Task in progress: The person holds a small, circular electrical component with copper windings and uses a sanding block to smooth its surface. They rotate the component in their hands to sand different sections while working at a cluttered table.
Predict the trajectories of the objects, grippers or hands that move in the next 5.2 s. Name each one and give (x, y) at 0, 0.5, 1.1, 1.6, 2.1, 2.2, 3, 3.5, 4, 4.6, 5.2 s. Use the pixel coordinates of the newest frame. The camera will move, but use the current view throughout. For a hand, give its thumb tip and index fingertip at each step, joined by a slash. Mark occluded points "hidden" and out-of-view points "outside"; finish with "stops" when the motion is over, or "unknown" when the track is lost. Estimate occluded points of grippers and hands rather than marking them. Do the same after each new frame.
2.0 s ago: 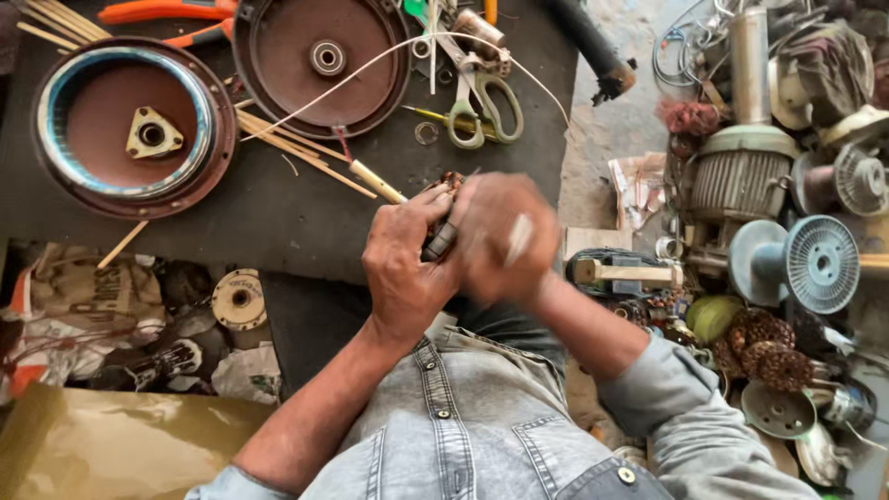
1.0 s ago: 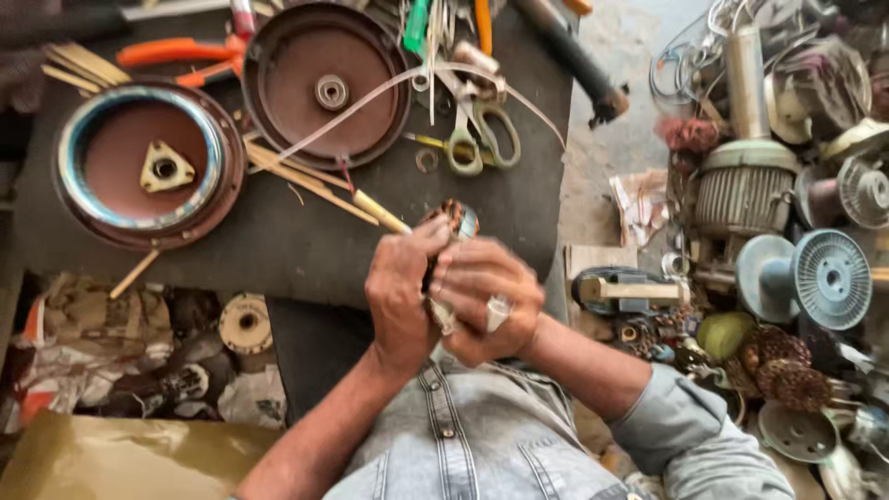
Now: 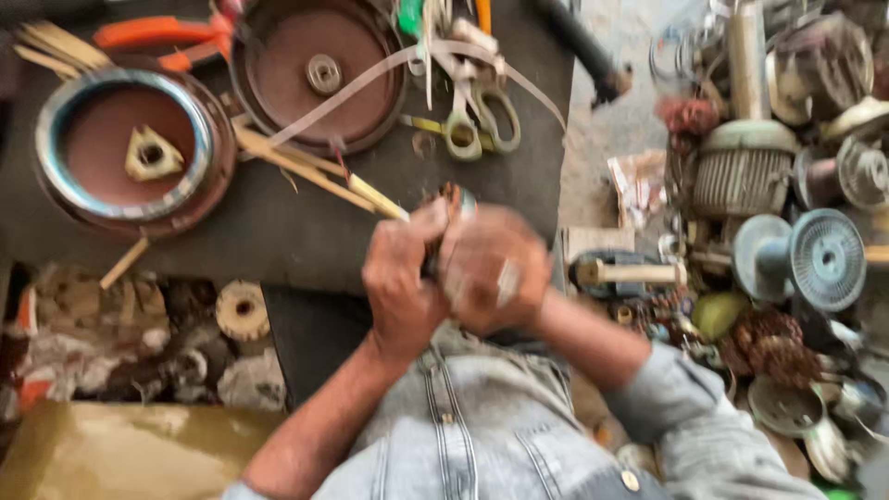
round stator with copper windings and shaft: (444, 222) (440, 229) (443, 235) (442, 223) (433, 214) (431, 217) (422, 253) (433, 245) (445, 240) stops
folded brown sandpaper: hidden hidden (521, 181) (521, 164) (519, 162) (516, 164) (511, 166) (436, 312) (427, 331) hidden hidden
left hand: (458, 249)/(445, 213) (464, 250)/(447, 223) (465, 242)/(438, 217) (465, 238)/(437, 209) (458, 234)/(426, 200) (456, 234)/(425, 201) (446, 259)/(417, 238) (452, 263)/(436, 232) (450, 258)/(443, 224) (452, 271)/(435, 249) (461, 277)/(438, 258)
right hand: (461, 256)/(457, 252) (474, 230)/(471, 235) (510, 185)/(506, 183) (522, 168)/(515, 170) (519, 168)/(513, 168) (519, 170)/(513, 169) (519, 165)/(513, 164) (461, 282)/(442, 269) (464, 283)/(456, 272) (474, 283)/(463, 284) (478, 246)/(471, 232)

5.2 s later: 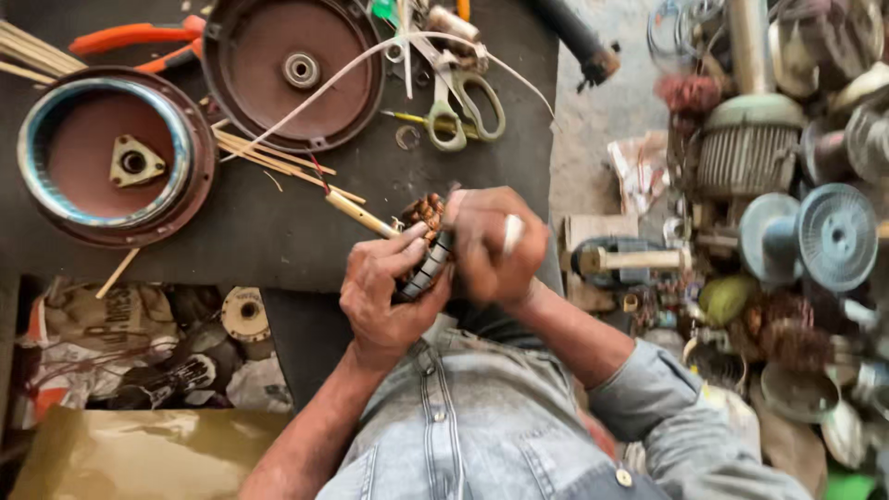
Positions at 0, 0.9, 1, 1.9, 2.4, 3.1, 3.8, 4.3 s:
round stator with copper windings and shaft: (425, 247) (419, 243) (420, 256) (411, 250) (409, 238) (410, 248) (419, 252) (411, 252)
folded brown sandpaper: hidden (454, 230) (428, 330) hidden hidden hidden (421, 331) hidden
left hand: (446, 278)/(420, 260) (429, 269)/(409, 251) (428, 270)/(408, 252) (428, 256)/(403, 231) (417, 259)/(399, 227) (424, 255)/(404, 231) (432, 258)/(415, 228) (434, 250)/(412, 228)
right hand: (459, 246)/(452, 233) (456, 273)/(448, 270) (458, 280)/(449, 277) (439, 250)/(431, 240) (442, 252)/(434, 239) (434, 273)/(430, 265) (438, 280)/(434, 267) (451, 235)/(451, 240)

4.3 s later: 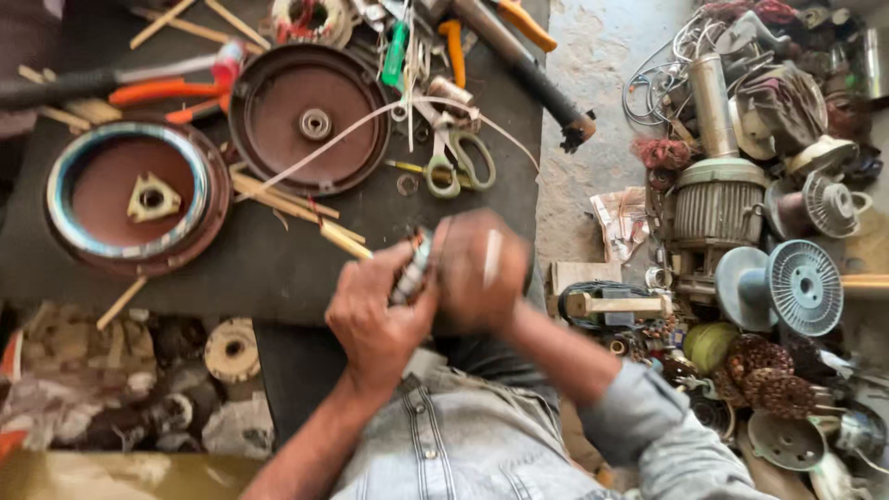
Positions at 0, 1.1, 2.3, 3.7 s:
round stator with copper windings and shaft: (411, 269) (399, 270) (409, 261) (430, 254)
folded brown sandpaper: hidden (508, 197) (395, 326) (412, 323)
left hand: (433, 268)/(413, 247) (421, 268)/(401, 251) (427, 269)/(410, 236) (434, 250)/(423, 227)
right hand: (449, 254)/(449, 259) (534, 198)/(528, 196) (428, 290)/(421, 288) (425, 317)/(422, 305)

